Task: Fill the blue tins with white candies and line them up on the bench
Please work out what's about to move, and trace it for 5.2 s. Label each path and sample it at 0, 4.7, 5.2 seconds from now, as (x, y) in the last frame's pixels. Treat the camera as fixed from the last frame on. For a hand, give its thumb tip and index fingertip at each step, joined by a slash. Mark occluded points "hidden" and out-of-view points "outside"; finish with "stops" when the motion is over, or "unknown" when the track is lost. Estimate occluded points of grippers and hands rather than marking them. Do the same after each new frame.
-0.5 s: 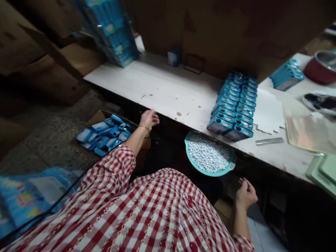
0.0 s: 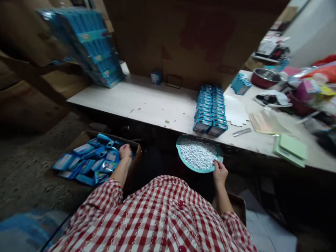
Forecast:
left hand: (137, 141)/(139, 141) (117, 221)/(112, 228) (119, 196)/(116, 204)
right hand: (216, 161)/(214, 159) (167, 154)/(168, 152) unknown

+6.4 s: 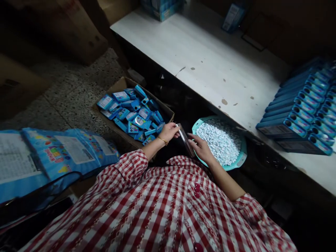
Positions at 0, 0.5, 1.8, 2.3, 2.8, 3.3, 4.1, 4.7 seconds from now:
narrow metal scoop: (185, 140) (207, 150) (198, 137) (220, 141) (241, 168) (223, 151) (237, 145) (225, 152)
blue candy tin: hidden hidden (128, 107) (164, 122) (199, 130) (216, 135) (217, 131) (215, 131)
left hand: (183, 127)/(180, 129) (198, 149)/(200, 151) (135, 111)/(130, 107) (162, 120)/(165, 119) (200, 126)/(197, 122) (211, 127)/(212, 130) (213, 127)/(211, 126) (211, 127)/(209, 126)
right hand: (190, 141)/(187, 134) (209, 145)/(211, 140) (204, 140)/(206, 144) (222, 151)/(222, 150) (253, 181)/(246, 173) (225, 152)/(221, 150) (247, 151)/(241, 151) (231, 158)/(226, 152)

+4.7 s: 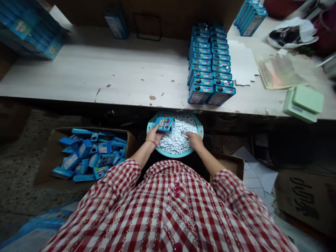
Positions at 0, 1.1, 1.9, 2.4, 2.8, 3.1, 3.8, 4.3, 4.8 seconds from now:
narrow metal scoop: (185, 135) (183, 128) (183, 126) (183, 125) (178, 128) (187, 127) (182, 133) (181, 127) (175, 128)
right hand: (191, 137)/(187, 135) (198, 130)/(192, 129) unknown

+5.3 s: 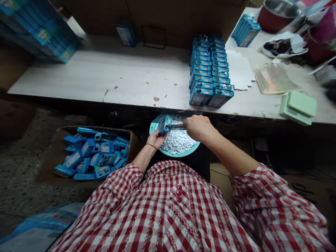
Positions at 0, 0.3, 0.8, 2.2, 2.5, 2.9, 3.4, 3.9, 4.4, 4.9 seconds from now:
narrow metal scoop: (177, 127) (176, 117) (158, 112) (181, 112) (196, 134) (199, 138) (188, 135) (184, 133) (182, 125) (179, 124)
blue candy tin: (164, 125) (162, 126) (160, 101) (174, 72) stops
blue candy tin: hidden hidden hidden (120, 142) (119, 142) (154, 161) (158, 135) (164, 130) (170, 129) (171, 130)
left hand: (158, 129)/(159, 127) (157, 124)/(160, 123) (151, 101)/(156, 98) (129, 143)/(127, 142) (118, 143)/(113, 142) (147, 172)/(158, 154) (162, 139)/(158, 127) (170, 135)/(163, 121) (171, 137)/(169, 120) (171, 138)/(171, 121)
right hand: (190, 125)/(186, 126) (188, 122)/(184, 113) (166, 108)/(159, 92) (189, 117)/(185, 111) (203, 140)/(200, 135) (206, 144)/(203, 138) (193, 139)/(191, 135) (184, 135)/(183, 130) (191, 130)/(187, 124) (185, 124)/(185, 124)

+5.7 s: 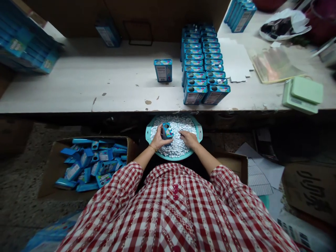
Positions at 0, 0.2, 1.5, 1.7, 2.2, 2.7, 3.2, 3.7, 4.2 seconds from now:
narrow metal scoop: (180, 133) (179, 133) (180, 134) (181, 133) (176, 128) (191, 131) (180, 135) (177, 129) (171, 128)
blue candy tin: (167, 131) (159, 132) (167, 131) (159, 131) (165, 133) (161, 132) (162, 131) (163, 132) (164, 134)
left hand: (172, 140)/(164, 124) (165, 141)/(156, 123) (172, 142)/(164, 124) (166, 141)/(157, 123) (168, 141)/(164, 124) (166, 141)/(160, 124) (167, 141)/(158, 123) (168, 141)/(162, 124) (168, 142)/(162, 124)
right hand: (181, 137)/(179, 132) (185, 137)/(183, 132) (182, 137)/(180, 132) (184, 136)/(182, 132) (184, 130)/(182, 127) (198, 134)/(195, 130) (181, 136)/(179, 132) (185, 131)/(182, 127) (179, 127)/(179, 129)

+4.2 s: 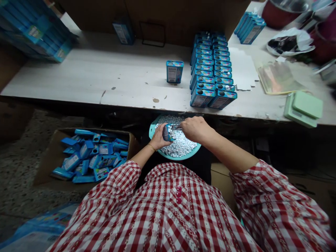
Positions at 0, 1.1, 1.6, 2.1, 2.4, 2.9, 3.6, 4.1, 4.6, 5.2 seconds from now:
narrow metal scoop: (177, 127) (185, 122) (195, 125) (195, 139) (192, 137) (192, 141) (183, 133) (192, 138) (183, 135) (184, 131)
blue candy tin: (169, 133) (168, 130) (164, 111) (175, 77) stops
blue candy tin: hidden hidden hidden hidden hidden (121, 144) (139, 155) (148, 151) (168, 135) (172, 133)
left hand: (172, 141)/(167, 123) (173, 140)/(166, 121) (172, 121)/(157, 102) (170, 87)/(163, 78) (116, 120)/(108, 117) (121, 143)/(116, 142) (138, 159)/(140, 147) (150, 158)/(152, 139) (171, 140)/(168, 128) (172, 141)/(171, 124)
right hand: (185, 127)/(184, 129) (195, 127)/(191, 121) (204, 131)/(201, 125) (201, 147)/(199, 141) (197, 144)/(197, 139) (195, 149)/(198, 144) (187, 140)/(188, 135) (197, 142)/(195, 139) (184, 137)/(182, 132) (193, 135)/(188, 131)

